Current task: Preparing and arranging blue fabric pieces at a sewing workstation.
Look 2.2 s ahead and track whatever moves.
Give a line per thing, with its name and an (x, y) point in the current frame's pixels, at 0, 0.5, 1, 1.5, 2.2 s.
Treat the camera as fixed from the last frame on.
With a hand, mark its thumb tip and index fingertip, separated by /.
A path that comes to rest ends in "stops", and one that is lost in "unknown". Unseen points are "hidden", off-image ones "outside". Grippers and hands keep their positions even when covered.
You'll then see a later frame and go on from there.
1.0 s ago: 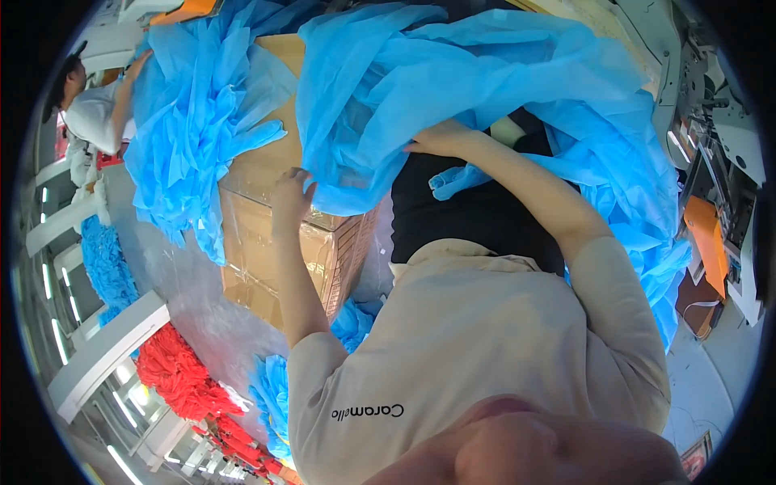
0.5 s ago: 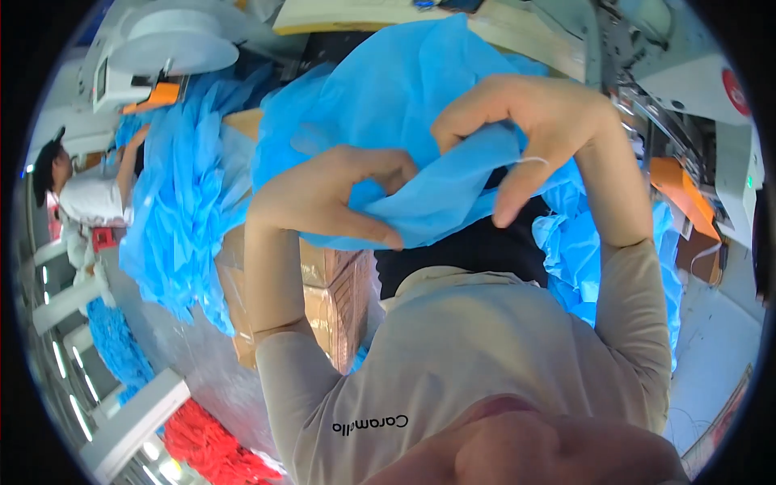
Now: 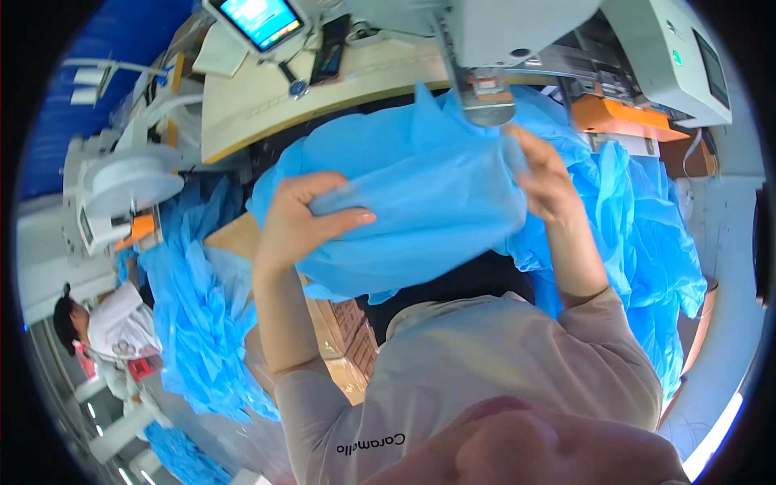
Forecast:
blue nonwoven fabric garment: (394, 200) (428, 161) (409, 179) (387, 157) (487, 156)
left hand: (369, 217)/(357, 204) (353, 123)/(356, 115) (360, 195)/(364, 198) (221, 223)/(213, 207) (316, 128)/(318, 118)
right hand: (524, 188)/(497, 158) (526, 95)/(526, 82) (549, 82)/(548, 74) (548, 82)/(556, 74) (622, 135)/(626, 138)

